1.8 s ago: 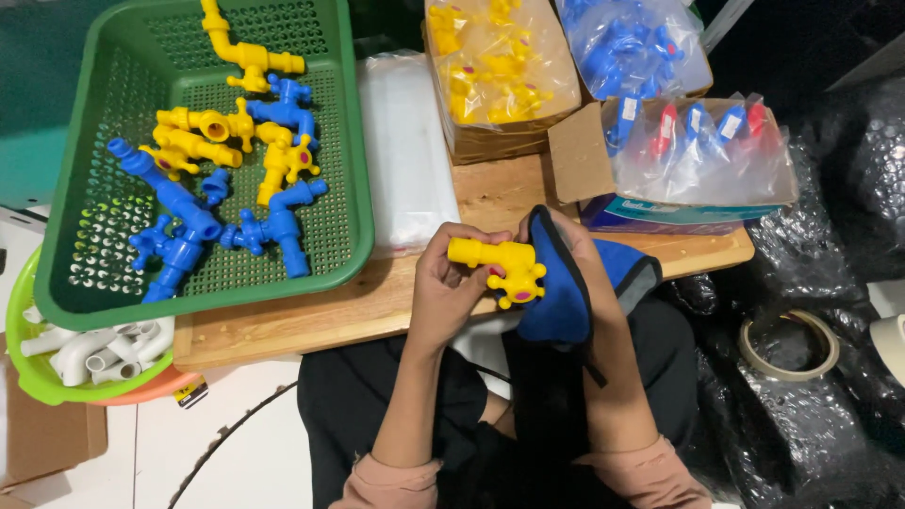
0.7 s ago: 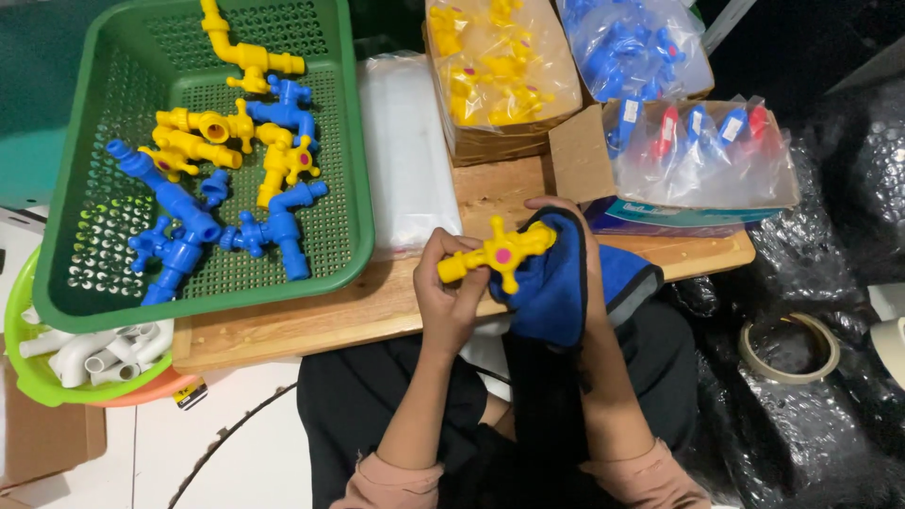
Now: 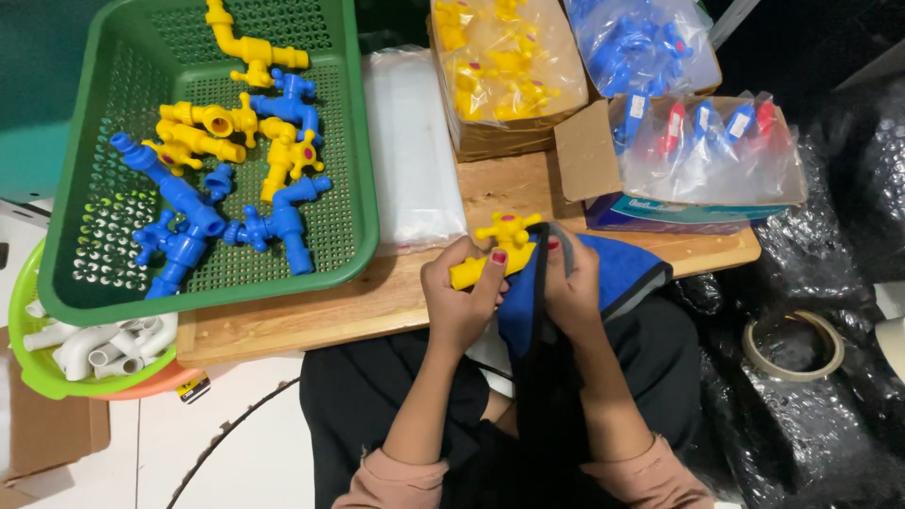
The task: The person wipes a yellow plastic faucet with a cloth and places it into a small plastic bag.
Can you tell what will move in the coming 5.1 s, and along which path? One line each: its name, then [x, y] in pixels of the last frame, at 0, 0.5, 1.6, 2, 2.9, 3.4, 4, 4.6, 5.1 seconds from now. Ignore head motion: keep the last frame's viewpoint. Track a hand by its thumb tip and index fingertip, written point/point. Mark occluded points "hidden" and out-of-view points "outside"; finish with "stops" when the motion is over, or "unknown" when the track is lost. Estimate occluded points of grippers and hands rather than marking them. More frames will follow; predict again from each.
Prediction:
yellow plastic faucet: [506, 254] [483, 242] [451, 250] [487, 250] [490, 241] [501, 244] [498, 233] stops
blue and gray cloth: [583, 283] [580, 281] [563, 287] [556, 288] [573, 285] [565, 290] [563, 310] [564, 298] [565, 296]
left hand: [501, 250]/[494, 279] [468, 235]/[465, 270] [418, 247]/[430, 237] [470, 254]/[481, 236] [471, 243]/[491, 230] [475, 229]/[493, 236] [468, 226]/[490, 237] [475, 230]/[496, 236] [476, 231]/[493, 236]
right hand: [553, 234]/[527, 237] [512, 249]/[511, 223] [552, 255]/[552, 260] [542, 253]/[561, 234] [520, 252]/[521, 265] [577, 240]/[572, 230] [542, 272]/[524, 230] [535, 250]/[525, 247] [551, 236]/[558, 217]

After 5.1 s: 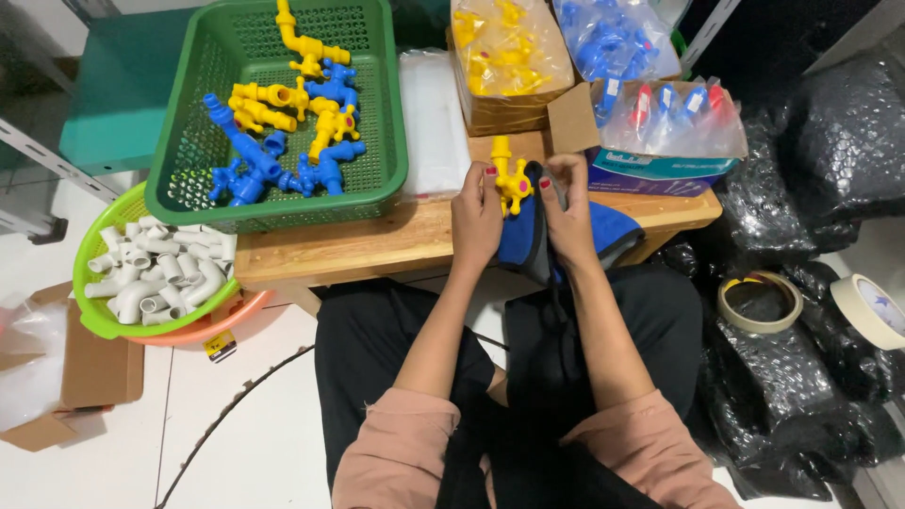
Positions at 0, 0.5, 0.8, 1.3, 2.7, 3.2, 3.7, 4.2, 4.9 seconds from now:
yellow plastic faucet: [506, 178] [505, 174] [512, 182] [519, 176] [517, 189] [503, 196] [516, 199] [505, 194] [504, 204]
left hand: [484, 172]/[498, 180] [479, 173]/[493, 177] [490, 174]/[505, 178] [517, 191]/[511, 150] [527, 197]/[526, 178] [509, 197]/[508, 213] [528, 207]/[524, 222] [488, 188]/[502, 223] [488, 177]/[510, 210]
right hand: [545, 175]/[551, 164] [526, 187]/[520, 187] [542, 183]/[525, 202] [555, 174]/[538, 192] [560, 180]/[570, 164] [565, 188]/[572, 203] [559, 204]/[537, 205] [556, 200]/[530, 217] [531, 208]/[524, 214]

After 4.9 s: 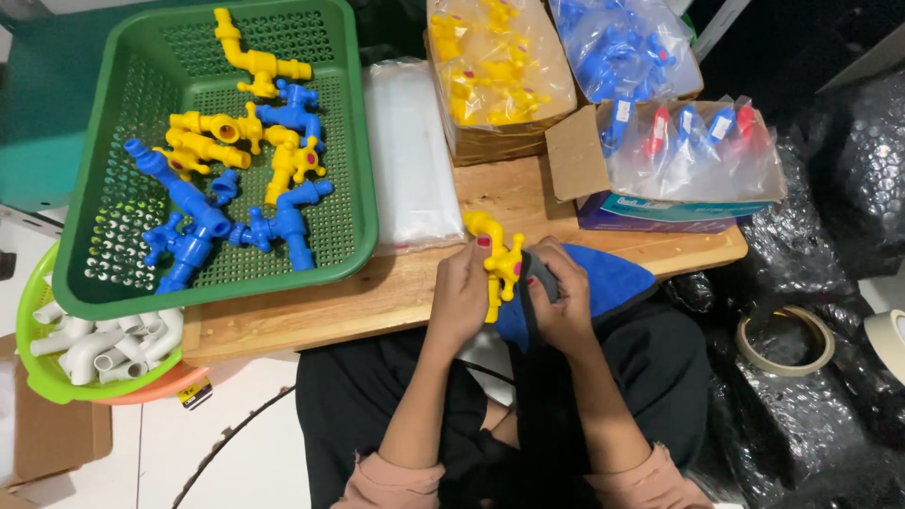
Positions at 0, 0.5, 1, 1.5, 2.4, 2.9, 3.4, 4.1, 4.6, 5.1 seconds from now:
yellow plastic faucet: [496, 262] [492, 263] [493, 237] [498, 238] [497, 240] [498, 248] [497, 245] [497, 239] [487, 246] [486, 258]
blue and gray cloth: [568, 288] [567, 270] [567, 285] [566, 287] [562, 289] [559, 293] [556, 291] [556, 298] [555, 286] [555, 294]
left hand: [477, 232]/[503, 266] [465, 241]/[502, 258] [475, 237]/[505, 260] [480, 238]/[508, 264] [469, 240]/[500, 268] [474, 239]/[502, 266] [470, 236]/[499, 263] [474, 233]/[501, 254] [473, 250]/[490, 232] [487, 273]/[481, 232]
right hand: [528, 271]/[520, 272] [547, 259]/[526, 253] [520, 260]/[506, 205] [516, 265]/[503, 220] [518, 285]/[511, 268] [521, 285]/[514, 266] [519, 276]/[512, 260] [517, 264]/[512, 256] [560, 254]/[520, 226] [523, 264]/[501, 237]

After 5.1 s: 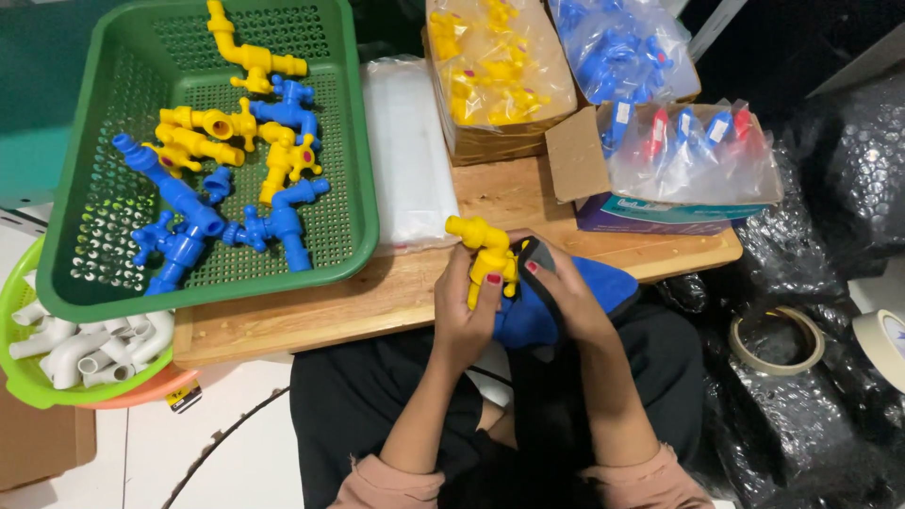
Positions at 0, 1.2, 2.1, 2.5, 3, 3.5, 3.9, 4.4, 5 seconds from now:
yellow plastic faucet: [489, 257] [496, 248] [486, 245] [496, 246] [500, 254] [518, 243] [511, 264] [499, 262] [503, 265]
left hand: [490, 272]/[483, 231] [496, 259]/[496, 235] [462, 236]/[493, 248] [473, 228]/[494, 249] [483, 238]/[502, 272] [474, 282]/[515, 221] [522, 283]/[514, 242] [496, 270]/[506, 261] [495, 255]/[502, 273]
right hand: [526, 264]/[503, 237] [508, 285]/[527, 261] [506, 278]/[507, 246] [512, 264]/[523, 256] [522, 273]/[517, 270] [562, 237]/[543, 259] [554, 252]/[544, 273] [525, 283]/[527, 242] [504, 279]/[513, 264]

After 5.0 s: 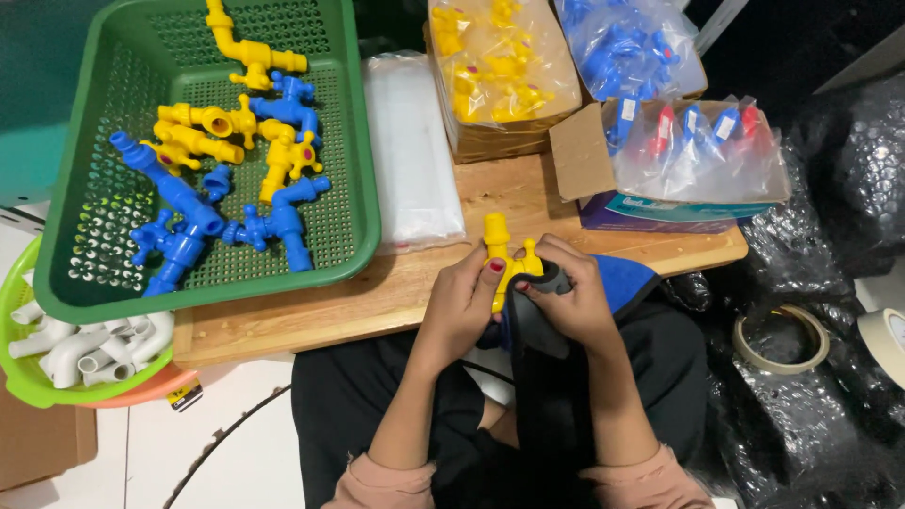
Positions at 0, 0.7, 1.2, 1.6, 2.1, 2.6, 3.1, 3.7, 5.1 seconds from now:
yellow plastic faucet: [506, 264] [464, 302] [473, 287] [485, 255] [509, 223] [513, 205] [519, 212] [513, 223] [513, 223]
blue and gray cloth: [566, 297] [598, 284] [554, 256] [552, 266] [556, 261] [552, 252] stops
left hand: [499, 255]/[505, 273] [439, 303]/[476, 297] [476, 302]/[463, 257] [488, 282]/[474, 238] [511, 247]/[480, 198] [517, 224]/[498, 200] [521, 223]/[494, 203] [460, 229]/[443, 193] [452, 369]/[443, 290]
right hand: [508, 279]/[516, 263] [684, 218]/[646, 177] [490, 211]/[495, 149] [545, 204]/[539, 147] [567, 215]/[533, 185] [568, 225]/[549, 182] [545, 248]/[554, 193] [701, 179]/[712, 147] [552, 354]/[547, 245]

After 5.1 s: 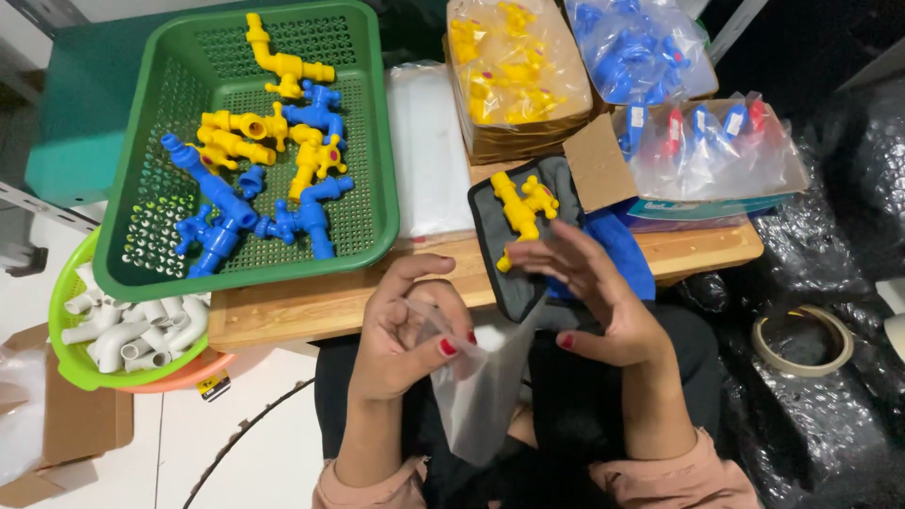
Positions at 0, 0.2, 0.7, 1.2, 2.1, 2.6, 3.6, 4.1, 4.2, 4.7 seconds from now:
small clear plastic bag: [478, 379] [488, 412] [499, 330] [530, 317] [549, 331] [466, 290] [457, 309] [474, 321] [482, 318] [541, 377]
left hand: [459, 341]/[452, 269] [421, 340]/[399, 257] [426, 292]/[399, 236] [432, 315]/[406, 248] [450, 329]/[441, 274] [394, 332]/[345, 298] [522, 350]/[470, 266] [491, 338]/[492, 283] [485, 336]/[490, 278] [508, 425]/[532, 402]
right hand: [555, 333]/[551, 229] [563, 375]/[534, 285] [569, 304]/[567, 305] [636, 288]/[635, 285] [655, 310]/[651, 314] [560, 257]/[585, 216] [514, 356]/[495, 328] [529, 321]/[520, 309] [536, 310]/[537, 312] [588, 347]/[555, 374]

